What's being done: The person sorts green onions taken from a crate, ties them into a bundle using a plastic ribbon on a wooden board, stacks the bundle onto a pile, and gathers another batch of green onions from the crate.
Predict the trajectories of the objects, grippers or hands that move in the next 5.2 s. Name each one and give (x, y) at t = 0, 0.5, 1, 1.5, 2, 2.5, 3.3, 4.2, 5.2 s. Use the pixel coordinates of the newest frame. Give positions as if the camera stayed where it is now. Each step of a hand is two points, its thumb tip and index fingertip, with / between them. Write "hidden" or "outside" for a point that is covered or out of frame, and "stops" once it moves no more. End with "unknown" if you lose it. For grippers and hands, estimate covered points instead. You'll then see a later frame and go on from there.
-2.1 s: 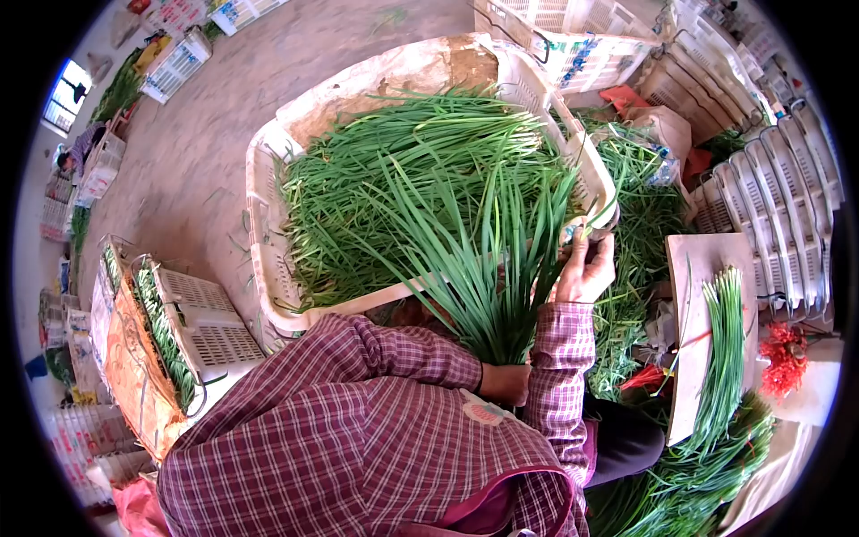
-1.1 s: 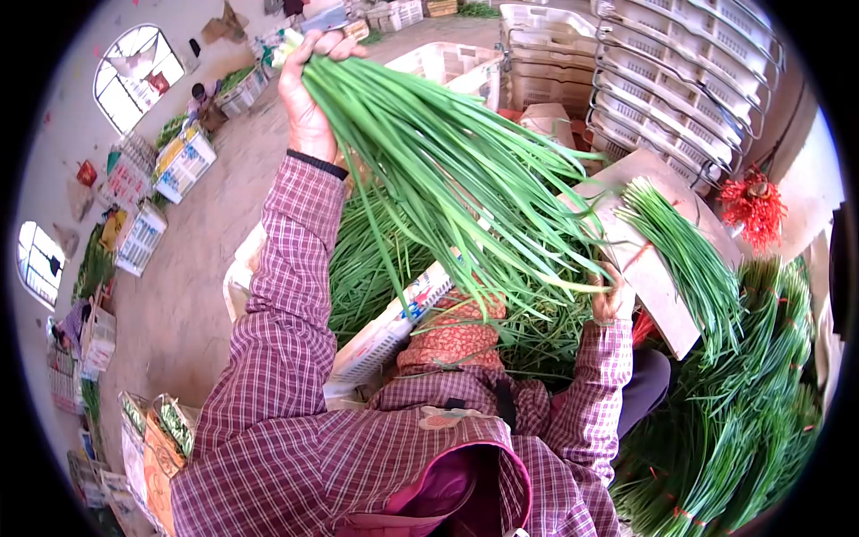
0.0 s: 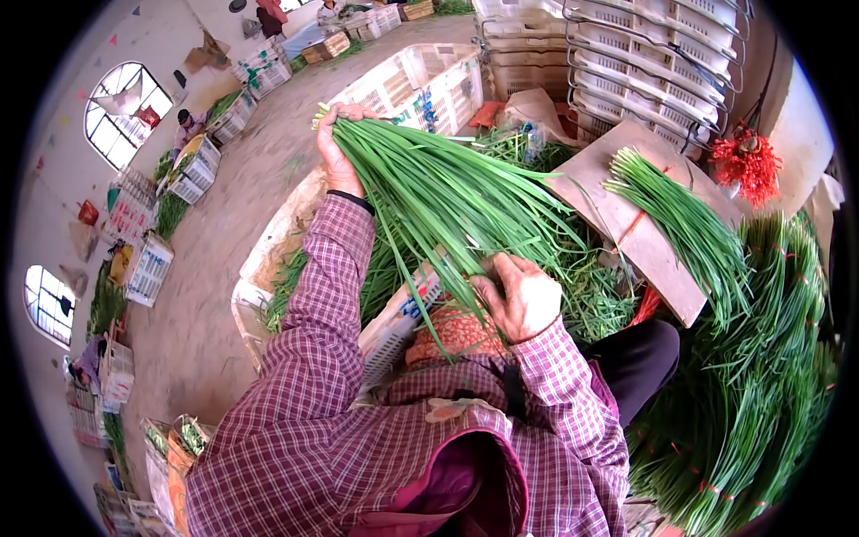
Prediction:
bunch of green onions: (432, 188) (426, 198) (420, 195) (422, 198) (410, 212) (428, 207) (443, 222) (433, 210) (399, 202)
left hand: (332, 109)/(347, 118) (337, 112)/(345, 124) (347, 110)/(352, 121) (362, 110)/(366, 114) (382, 125)/(387, 119) (403, 119)/(410, 114) (452, 136)/(455, 132) (405, 124)/(404, 121) (277, 120)/(283, 114)
right hand: (478, 280)/(490, 268) (503, 251)/(499, 260) (489, 272)/(482, 276) (447, 271)/(466, 259) (552, 260)/(555, 297) (468, 245)/(487, 226) (468, 224)/(480, 211) (564, 220)/(569, 218) (527, 256)/(542, 253)

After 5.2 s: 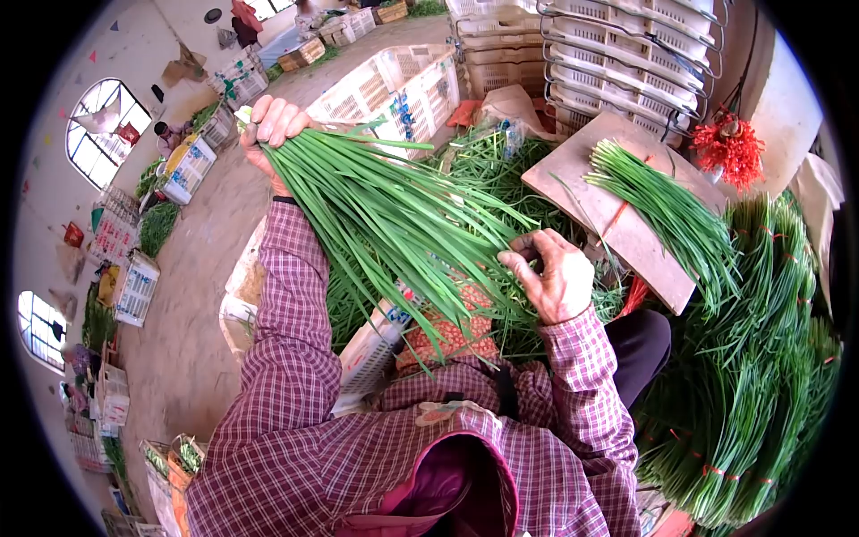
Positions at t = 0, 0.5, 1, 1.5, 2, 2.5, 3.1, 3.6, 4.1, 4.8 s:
bunch of green onions: (376, 208) (359, 205) (453, 184) (663, 147) (656, 196) stops
left hand: (249, 132)/(255, 125) (249, 141)/(257, 133) (443, 127)/(437, 117) (436, 81)/(456, 71) (383, 298)/(389, 297) (362, 215)/(354, 209) (394, 218)/(370, 204) (373, 207)/(369, 200) (362, 200)/(351, 195) (381, 210)/(372, 200)
right hand: (509, 255)/(524, 251) (568, 222)/(585, 192) (428, 240)/(483, 137) (671, 173)/(668, 116) (646, 197)/(661, 166) (569, 213)/(579, 193) (474, 281)/(479, 269) (474, 290)/(476, 278) stops

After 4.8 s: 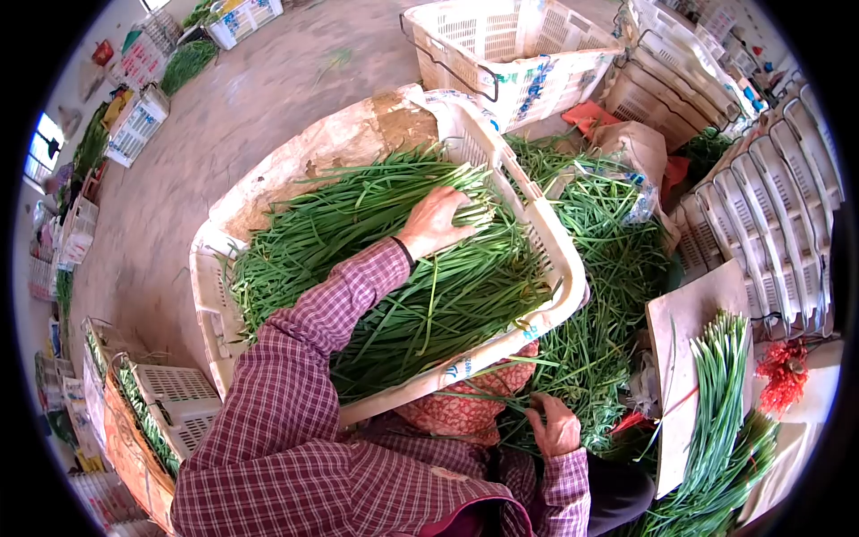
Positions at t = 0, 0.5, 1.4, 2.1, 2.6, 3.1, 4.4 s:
bunch of green onions: (396, 204) (393, 191) (387, 185) (384, 215) (393, 227) (400, 244) (399, 260)
left hand: (470, 229)/(464, 203) (454, 210)/(448, 181) (401, 171)/(398, 148) (379, 209)/(384, 171) (399, 230)/(402, 181) (410, 263)/(413, 183) (380, 231)/(379, 206)

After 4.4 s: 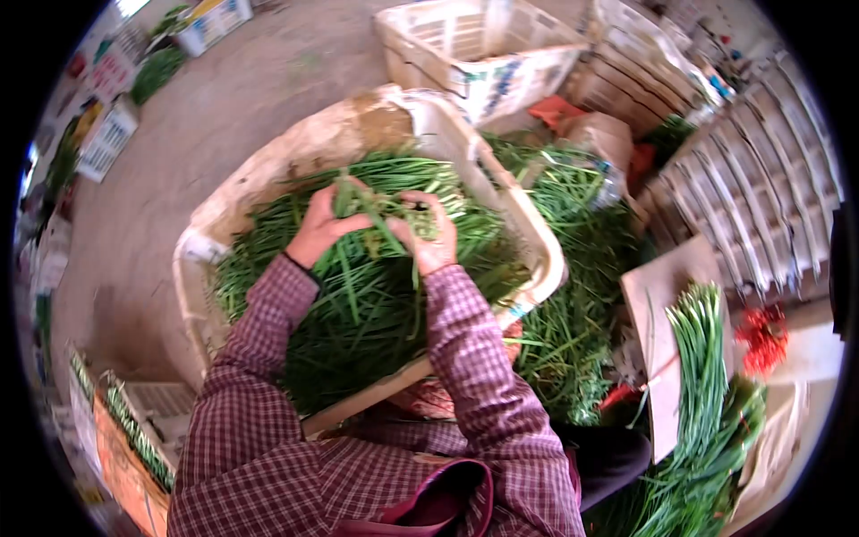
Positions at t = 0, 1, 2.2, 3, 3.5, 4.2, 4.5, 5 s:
bunch of green onions: (389, 248) (388, 248) (688, 348) (637, 462) (596, 440) (534, 390) (502, 363) (520, 377)
left hand: (370, 221)/(368, 198) (381, 232)/(381, 211) (425, 188)/(414, 169) (640, 494)/(681, 405) (543, 498)/(570, 432) (484, 452)/(516, 395) (457, 432)/(473, 362) (476, 440)/(496, 384)
right hand: (386, 226)/(403, 198) (392, 222)/(402, 210) (805, 403)/(809, 377) (734, 401)/(729, 381) (697, 396)/(683, 350) (668, 402)/(657, 407) (700, 403)/(691, 403) (546, 448)/(588, 399)

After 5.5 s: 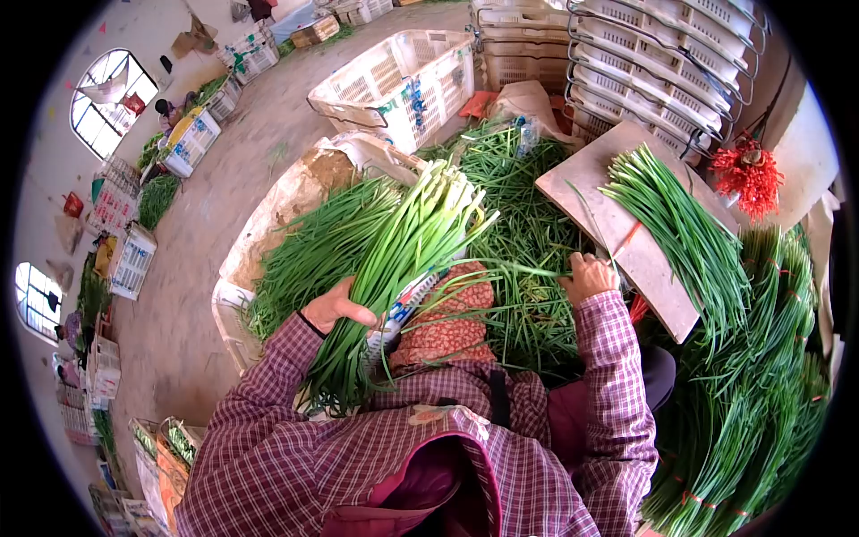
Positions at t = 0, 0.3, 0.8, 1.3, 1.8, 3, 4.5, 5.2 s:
bunch of green onions: (400, 262) (410, 267) (406, 260) (387, 249) (406, 239) (400, 234) (387, 235) (363, 249)
left hand: (369, 320)/(389, 275) (379, 327)/(403, 288) (398, 320)/(412, 269) (378, 294)/(374, 241) (382, 286)/(374, 228) (373, 265)/(380, 207) (337, 254)/(372, 205) (340, 234)/(387, 222)
right hand: (560, 271)/(573, 260) (496, 233)/(510, 217) (463, 253)/(484, 237) (559, 241)/(564, 242) (522, 197)/(531, 185) (515, 204)/(517, 192) (481, 235)/(478, 224) (485, 225)/(505, 227)

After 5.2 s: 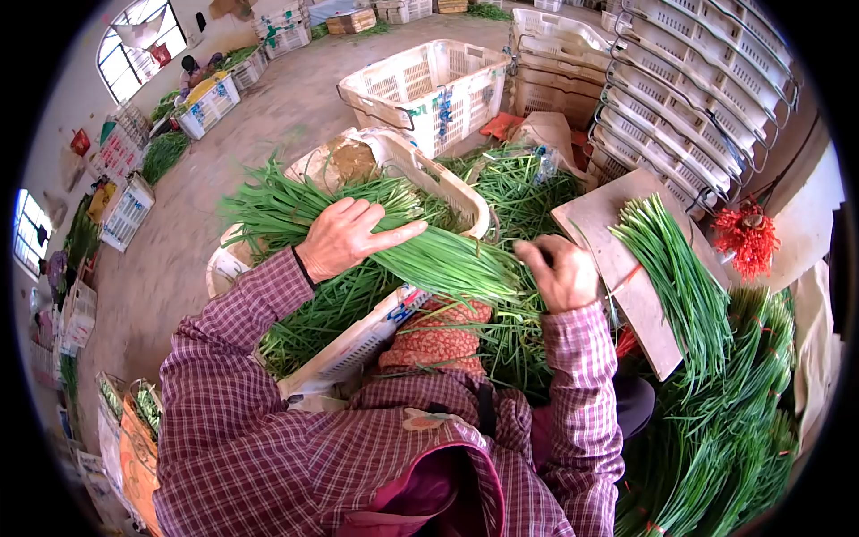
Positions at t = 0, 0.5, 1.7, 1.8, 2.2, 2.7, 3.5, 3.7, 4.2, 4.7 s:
bunch of green onions: (396, 244) (415, 247) (415, 220) (420, 224) (426, 233) (424, 238) (428, 240) (397, 223) (420, 235) (434, 244)
left hand: (374, 226)/(426, 223) (388, 229)/(445, 223) (394, 240)/(410, 194) (396, 244)/(414, 197) (406, 255)/(418, 207) (404, 258)/(419, 210) (408, 259)/(421, 213) (380, 254)/(383, 209) (405, 285)/(416, 235) (420, 301)/(435, 257)
right hand: (518, 244)/(532, 249) (529, 229)/(518, 234) (566, 273)/(567, 264) (544, 257)/(543, 248) (499, 245)/(510, 249) (584, 255)/(585, 265) (521, 239)/(518, 249) (620, 270)/(619, 272) (537, 240)/(542, 231) (575, 239)/(574, 244)

